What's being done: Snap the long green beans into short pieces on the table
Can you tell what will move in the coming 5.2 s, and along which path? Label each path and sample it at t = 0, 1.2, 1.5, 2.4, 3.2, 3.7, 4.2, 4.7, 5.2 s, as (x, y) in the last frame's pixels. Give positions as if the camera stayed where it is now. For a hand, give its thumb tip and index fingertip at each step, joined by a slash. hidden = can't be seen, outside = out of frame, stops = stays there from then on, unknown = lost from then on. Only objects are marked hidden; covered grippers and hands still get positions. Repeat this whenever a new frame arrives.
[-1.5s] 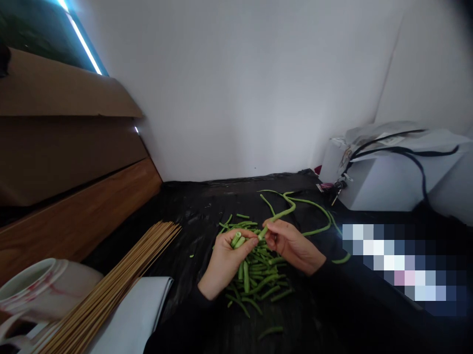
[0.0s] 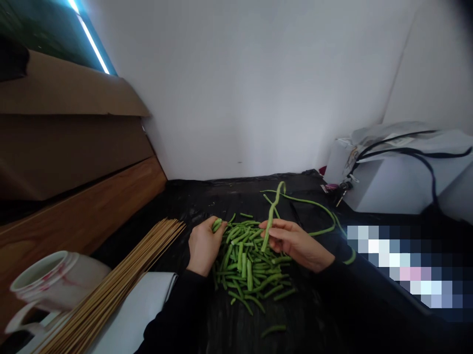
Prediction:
long green bean: (274, 206) (293, 217) (293, 218) (298, 217) (295, 210) (293, 208) (280, 212) (289, 217) (293, 217)
handful of short green bean pieces: (217, 225) (247, 246) (242, 245) (247, 246) (257, 250) (258, 250) (254, 249) (245, 246) (225, 241)
left hand: (224, 223)/(221, 227) (258, 242)/(260, 238) (260, 241)/(259, 236) (268, 246)/(262, 232) (277, 259)/(274, 241) (274, 254)/(273, 239) (270, 249)/(268, 239) (261, 241)/(262, 235) (227, 221)/(230, 229)
right hand: (268, 230)/(261, 227) (272, 224)/(272, 227) (274, 220)/(275, 228) (271, 220)/(274, 237) (264, 227)/(267, 243) (264, 229)/(269, 244) (261, 229)/(268, 249) (268, 224)/(271, 240) (270, 221)/(273, 235)

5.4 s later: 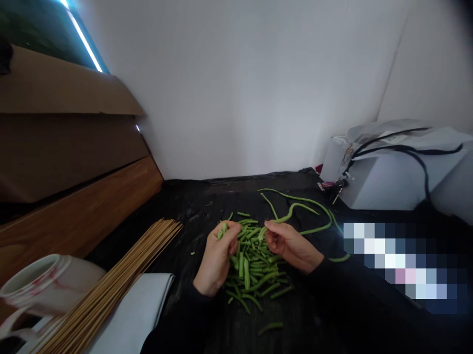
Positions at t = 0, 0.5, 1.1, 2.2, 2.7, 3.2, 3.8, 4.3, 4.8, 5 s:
long green bean: (288, 215) (295, 213) (284, 210) (291, 223) (292, 228) (293, 224) (291, 222) (286, 231) (290, 218) (291, 220)
handful of short green bean pieces: (222, 232) (236, 238) (225, 235) (236, 239) (232, 236) (233, 238) (233, 239) (232, 242) (232, 238) (229, 236)
left hand: (240, 224)/(237, 233) (260, 242)/(252, 232) (244, 225)/(247, 227) (256, 236)/(251, 238) (248, 229)/(248, 232) (249, 232)/(248, 232) (253, 238)/(245, 240) (258, 246)/(246, 242) (251, 238)/(249, 235) (246, 231)/(247, 228)
right hand: (265, 222)/(270, 236) (266, 219)/(277, 238) (275, 215)/(274, 223) (270, 225)/(269, 224) (264, 229)/(264, 231) (267, 223)/(267, 227) (266, 224)/(264, 226) (260, 235)/(262, 244) (267, 219)/(273, 243) (266, 221)/(269, 238)

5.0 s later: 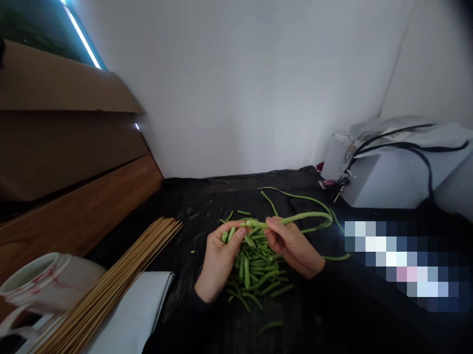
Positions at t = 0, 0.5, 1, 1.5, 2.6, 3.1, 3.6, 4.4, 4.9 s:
long green bean: (292, 218) (294, 219) (294, 218) (293, 219) (249, 211) (277, 211) (277, 211) (279, 211) (282, 209)
handful of short green bean pieces: (229, 235) (220, 236) (221, 233) (231, 238) (234, 240) (204, 227) (233, 240) (237, 246) (239, 246)
left hand: (246, 230)/(247, 226) (214, 214)/(218, 214) (242, 227)/(242, 231) (251, 235)/(249, 236) (240, 239)/(246, 235) (209, 224)/(212, 217) (250, 238)/(254, 236) (259, 248)/(261, 253) (262, 251)/(256, 250)
right hand: (266, 219)/(270, 237) (269, 216)/(270, 231) (267, 218)/(274, 234) (266, 221)/(272, 233) (258, 236)/(248, 234) (265, 226)/(262, 225) (261, 237)/(259, 233) (267, 223)/(266, 227) (265, 226)/(270, 229)

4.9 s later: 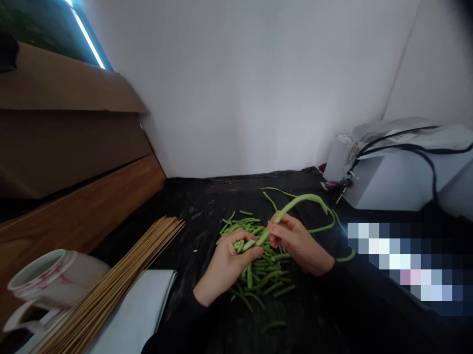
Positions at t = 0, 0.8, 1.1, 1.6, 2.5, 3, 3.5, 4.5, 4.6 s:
long green bean: (285, 209) (289, 225) (288, 223) (284, 224) (254, 229) (273, 207) (272, 221) (293, 210) (293, 205)
handful of short green bean pieces: (242, 245) (223, 237) (218, 242) (228, 239) (258, 276) (213, 229) (208, 231) (255, 218) (255, 218)
left hand: (265, 250)/(259, 249) (222, 216)/(224, 215) (220, 217)/(222, 219) (252, 236)/(249, 241) (264, 268)/(269, 276) (220, 226)/(223, 229) (211, 231)/(208, 235) (272, 230)/(268, 231) (271, 231)/(266, 230)
right hand: (268, 225)/(273, 229) (268, 227)/(270, 231) (270, 225)/(272, 227) (269, 228)/(268, 226) (259, 241)/(247, 238) (271, 221)/(265, 219) (271, 220)/(267, 220) (278, 214)/(274, 213) (282, 210)/(280, 210)

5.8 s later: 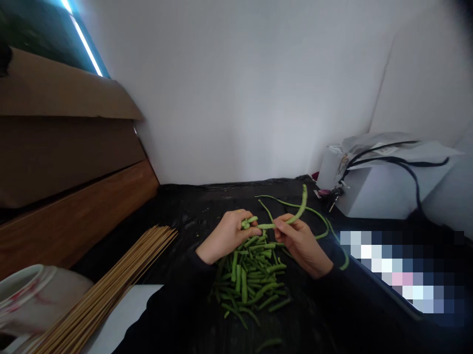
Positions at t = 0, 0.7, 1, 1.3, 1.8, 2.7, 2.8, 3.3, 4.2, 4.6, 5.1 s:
long green bean: (293, 219) (290, 229) (296, 226) (299, 226) (296, 226) (279, 214) (276, 214) (276, 210) (289, 215) (289, 216) (292, 225)
handful of short green bean pieces: (248, 223) (227, 210) (261, 232) (274, 264) (272, 276) stops
left hand: (262, 231)/(256, 232) (227, 188)/(228, 193) (281, 242)/(274, 237) (295, 292)/(282, 272) (257, 213)/(259, 208) (270, 238)/(273, 244) (267, 230)/(268, 237) (246, 202)/(243, 206) (275, 236)/(272, 236) (231, 215)/(233, 216) (266, 236)/(264, 237)
right hand: (276, 222)/(277, 225) (273, 224)/(273, 227) (279, 219)/(279, 223) (279, 218)/(281, 221) (279, 219)/(278, 220) (278, 221)/(270, 220) (276, 224)/(267, 222) (273, 225)/(265, 225) (278, 219)/(276, 219) (279, 218)/(273, 222) (271, 228)/(267, 224)

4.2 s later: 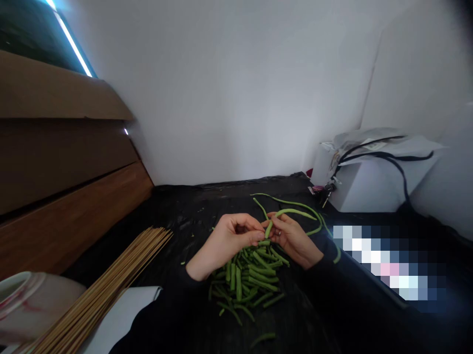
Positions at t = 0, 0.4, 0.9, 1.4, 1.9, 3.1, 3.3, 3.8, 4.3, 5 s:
long green bean: (281, 212) (281, 213) (284, 222) (283, 221) (281, 230) (273, 217) (267, 221) (260, 225) (251, 227) (264, 219)
short green bean piece: hidden hidden hidden hidden (252, 225) (247, 230) (253, 238) (261, 253) (261, 248) (211, 217)
left hand: (266, 234)/(264, 234) (225, 214)/(227, 215) (259, 234)/(258, 235) (259, 224)/(257, 226) (252, 215)/(251, 215) (265, 235)/(263, 239) (264, 244)/(266, 248) (259, 255)/(265, 255) (256, 250)/(262, 249) (215, 222)/(215, 225)
right hand: (271, 217)/(270, 216) (271, 215)/(266, 219) (263, 225)/(259, 221) (270, 217)/(270, 217) (264, 222)/(265, 229) (269, 219)/(269, 216) (268, 220)/(262, 217) (259, 225)/(250, 227) (259, 230)/(249, 234) (269, 221)/(263, 216)

